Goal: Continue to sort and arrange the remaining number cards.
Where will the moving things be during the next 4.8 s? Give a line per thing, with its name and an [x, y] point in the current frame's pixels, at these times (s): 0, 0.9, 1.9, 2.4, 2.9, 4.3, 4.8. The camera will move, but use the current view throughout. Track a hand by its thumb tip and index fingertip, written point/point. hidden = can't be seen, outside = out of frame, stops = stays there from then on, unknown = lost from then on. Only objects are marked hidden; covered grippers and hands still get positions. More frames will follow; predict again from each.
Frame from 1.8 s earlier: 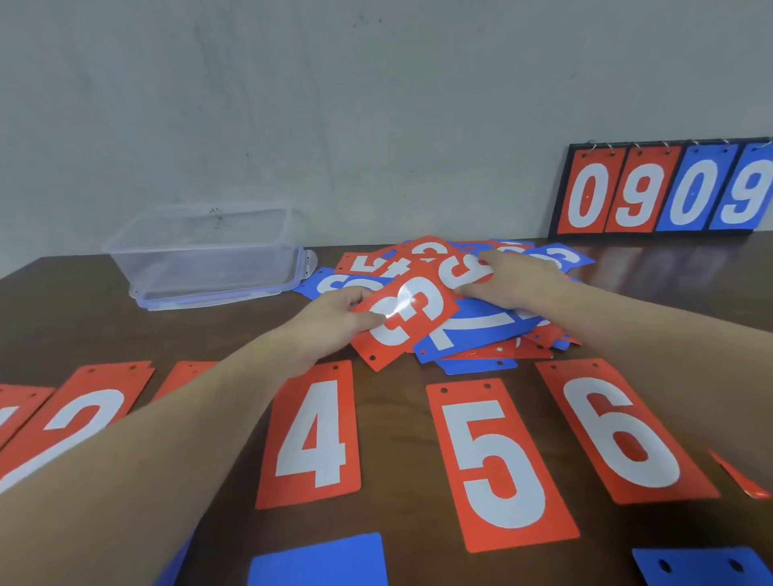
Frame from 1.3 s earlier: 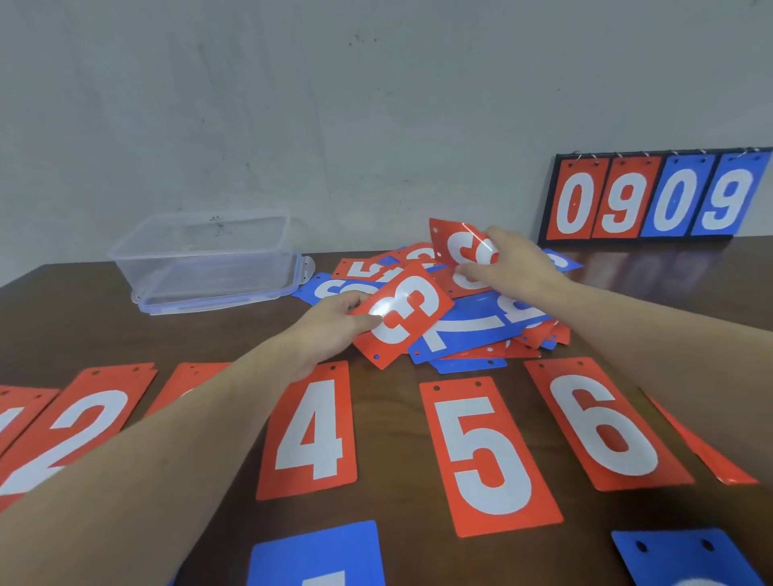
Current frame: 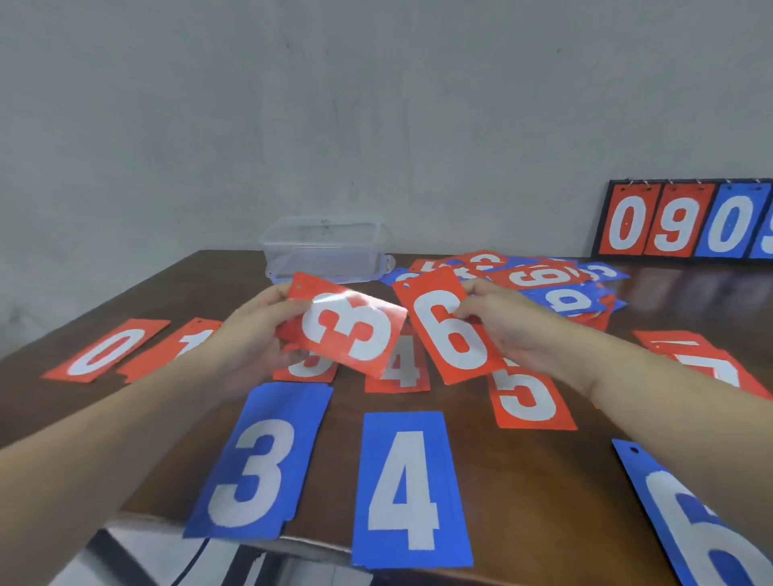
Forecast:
red number 3 card: [344, 324] [293, 332] [320, 334] stops
red number 6 card: [448, 326] [416, 327] [596, 336] [627, 386] stops
blue number 7 card: [514, 306] [514, 306] [514, 306] [514, 306] [514, 310] [498, 309] [498, 310]
left hand: [312, 302]/[319, 297] [297, 300]/[295, 291] [442, 337]/[452, 332] [495, 360]/[509, 357] [498, 316]/[485, 293] [479, 316]/[470, 289] [478, 317]/[470, 288]
right hand: [445, 311]/[441, 296] [422, 311]/[430, 276] [595, 316]/[610, 286] [621, 361]/[620, 313] [595, 325]/[588, 306] [534, 285]/[554, 288] [537, 286]/[541, 250]

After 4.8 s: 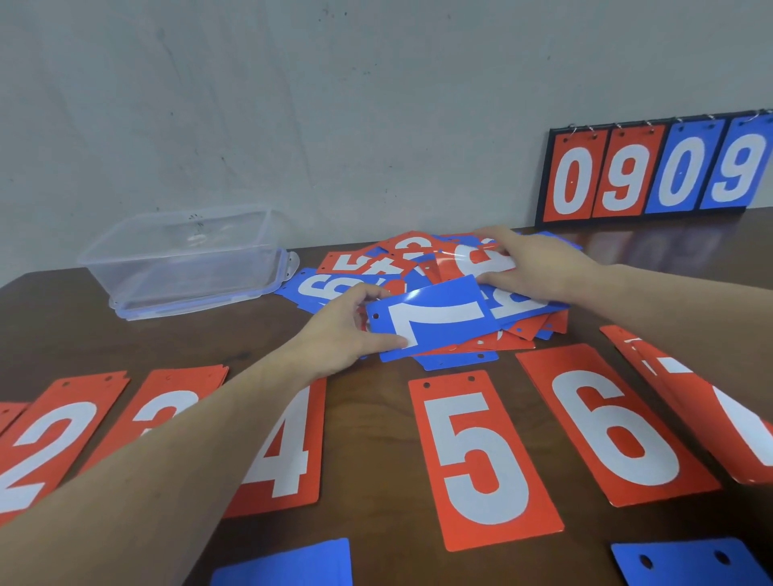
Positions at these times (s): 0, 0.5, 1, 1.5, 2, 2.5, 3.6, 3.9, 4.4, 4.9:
blue number 7 card: [432, 318] [428, 317] [465, 280] [628, 398] outside outside stops
red number 6 card: [479, 260] [524, 229] [691, 272] outside outside [739, 409] [602, 411] stops
blue number 6 card: [513, 302] [513, 302] [513, 302] [513, 302] [513, 302] [513, 302] [497, 301] [490, 296] [491, 292] [494, 304]
left hand: [406, 335]/[393, 293] [397, 332]/[389, 295] [436, 290]/[439, 276] [630, 368]/[632, 341] outside [571, 374]/[587, 371] [387, 308]/[350, 283] [383, 291]/[358, 272] [391, 323]/[378, 290] [425, 327]/[401, 292]
right hand: [479, 276]/[480, 228] [508, 213]/[530, 209] [679, 240]/[670, 240] outside outside [736, 361]/[736, 302] [517, 300]/[514, 287] [479, 314]/[491, 284] [486, 305]/[495, 297] [485, 313]/[499, 300]

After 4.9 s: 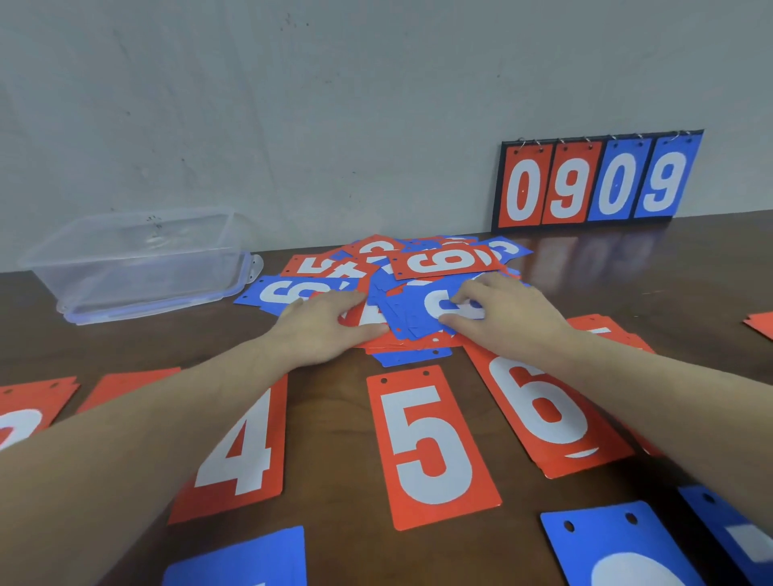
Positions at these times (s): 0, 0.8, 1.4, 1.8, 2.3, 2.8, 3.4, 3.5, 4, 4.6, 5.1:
blue number 6 card: [449, 303] [467, 287] [458, 316] [449, 313] [435, 302] [383, 322] [501, 401] [552, 426] [614, 537] stops
red number 1 card: [354, 314] [343, 305] [338, 307] [345, 302] [325, 299] [272, 373] [330, 416] [374, 430] [452, 499] [79, 561] outside
left hand: [384, 326]/[363, 294] [387, 326]/[361, 300] [313, 327]/[309, 319] [349, 317]/[320, 286] [300, 311]/[296, 272] [250, 401]/[263, 266] [284, 380]/[289, 330] [330, 387]/[337, 333] [404, 431]/[418, 369] [4, 523]/[13, 459] outside
right hand: [441, 312]/[454, 300] [461, 308]/[473, 258] [466, 286]/[468, 272] [457, 299]/[452, 285] [443, 299]/[463, 248] [386, 325]/[378, 310] [512, 439]/[501, 372] [582, 483]/[558, 364] [655, 584]/[638, 470] [359, 489]/[351, 434] [104, 443]/[107, 412]

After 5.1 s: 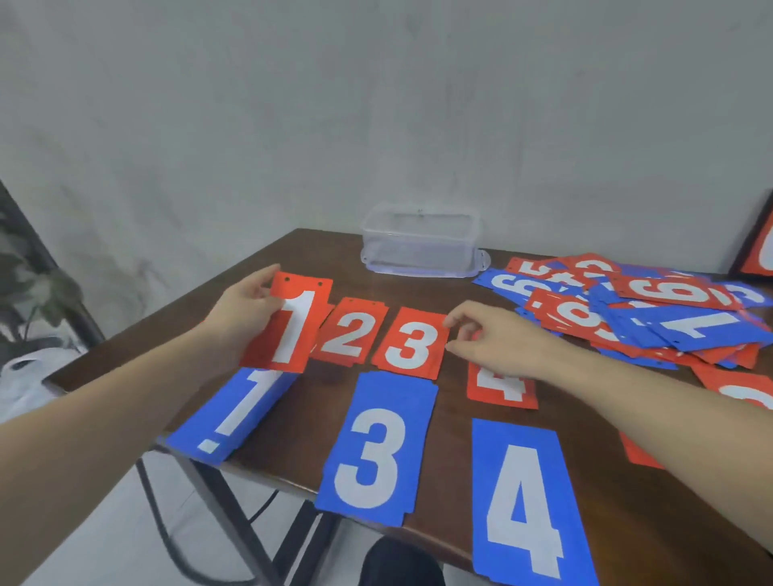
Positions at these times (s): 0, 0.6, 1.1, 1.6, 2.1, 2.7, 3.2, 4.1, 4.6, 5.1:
red number 6 card: [572, 314] [572, 314] [572, 314] [572, 314] [580, 325] [567, 318] [565, 314] [557, 302] [587, 362] [669, 415]
red number 6 card: [664, 290] [664, 290] [664, 290] [664, 290] [664, 290] [659, 291] [667, 282] [716, 340] outside [767, 448]
left hand: [280, 303]/[280, 268] [300, 305]/[315, 287] [439, 309]/[453, 304] [555, 317]/[553, 301] [589, 319]/[582, 302] [586, 319]/[569, 296] [569, 306]/[563, 282] [555, 294]/[541, 300] [589, 370]/[588, 327] [703, 396]/[697, 362]
right hand: [444, 340]/[442, 325] [440, 310]/[436, 301] [543, 324]/[539, 313] [670, 343]/[664, 333] [695, 317]/[685, 301] [646, 293]/[677, 279] [661, 293]/[678, 271] [735, 308]/[710, 329] outside outside

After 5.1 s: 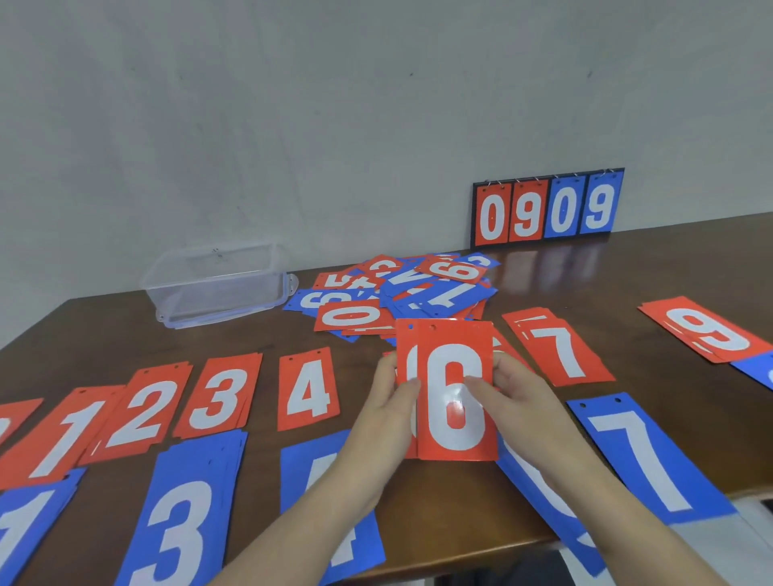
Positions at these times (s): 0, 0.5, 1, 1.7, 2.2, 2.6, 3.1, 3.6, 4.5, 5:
red number 6 card: [457, 390] [467, 374] [508, 334] [500, 332] [494, 358] stops
red number 0 card: [351, 317] [351, 317] [351, 317] [351, 317] [351, 317] [351, 317] [350, 295] [350, 296] [330, 293] [270, 299]
red number 6 card: [452, 269] [452, 269] [452, 269] [452, 269] [452, 269] [452, 269] [444, 265] [446, 270] [456, 252] [387, 298]
left hand: [419, 368]/[413, 343] [455, 366]/[452, 349] [435, 339]/[438, 329] [397, 327]/[400, 320] [397, 333]/[404, 333] [357, 316]/[354, 304] [360, 320]/[344, 301] [354, 321]/[342, 303] [313, 303]/[316, 284] [257, 317]/[262, 312]
right hand: [468, 369]/[463, 359] [488, 356]/[480, 342] [523, 321]/[515, 305] [516, 323]/[506, 307] [504, 343]/[498, 316] [479, 304]/[474, 293] [461, 275]/[458, 264] [450, 280]/[462, 280] [463, 257]/[465, 246] [402, 288]/[396, 291]

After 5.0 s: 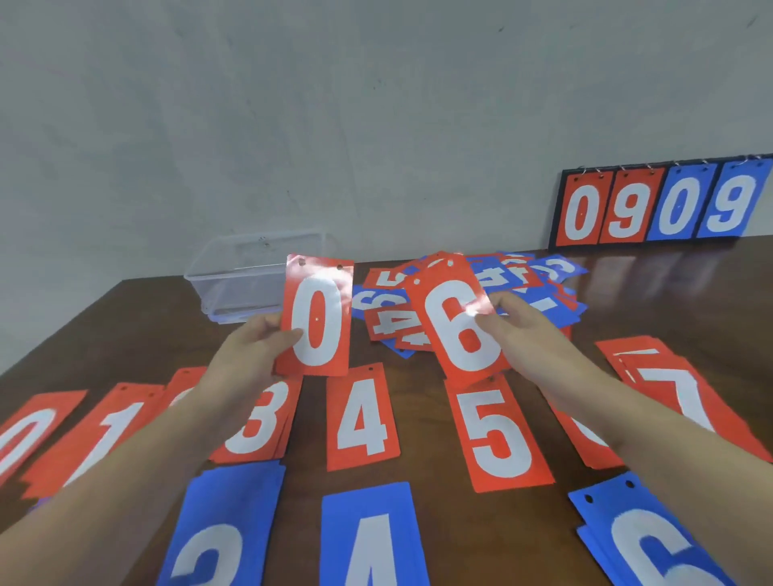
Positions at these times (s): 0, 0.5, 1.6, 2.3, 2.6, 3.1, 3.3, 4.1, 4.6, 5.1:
red number 0 card: [316, 317] [161, 412] outside outside hidden hidden hidden hidden hidden hidden
red number 6 card: [459, 323] [287, 388] [213, 382] [548, 362] [622, 377] [584, 392] [583, 403] stops
blue number 1 card: [543, 306] [543, 306] [543, 306] [543, 306] [543, 306] [543, 306] [543, 306] [543, 306] [514, 320] [509, 316]
left hand: [301, 330]/[307, 323] [146, 423]/[144, 386] [68, 411]/[80, 392] [364, 389]/[376, 382] [442, 384]/[454, 379] [479, 403]/[489, 391] [477, 402]/[488, 392] [430, 330]/[436, 313] [421, 319]/[396, 296] [422, 323]/[400, 296]
right hand: [478, 309]/[470, 311] [297, 391]/[309, 356] [223, 375]/[234, 349] [571, 368]/[558, 338] [642, 371]/[636, 360] [596, 392]/[590, 347] [594, 393]/[589, 347] [548, 337]/[541, 314] [499, 322]/[506, 294] [495, 330]/[505, 280]

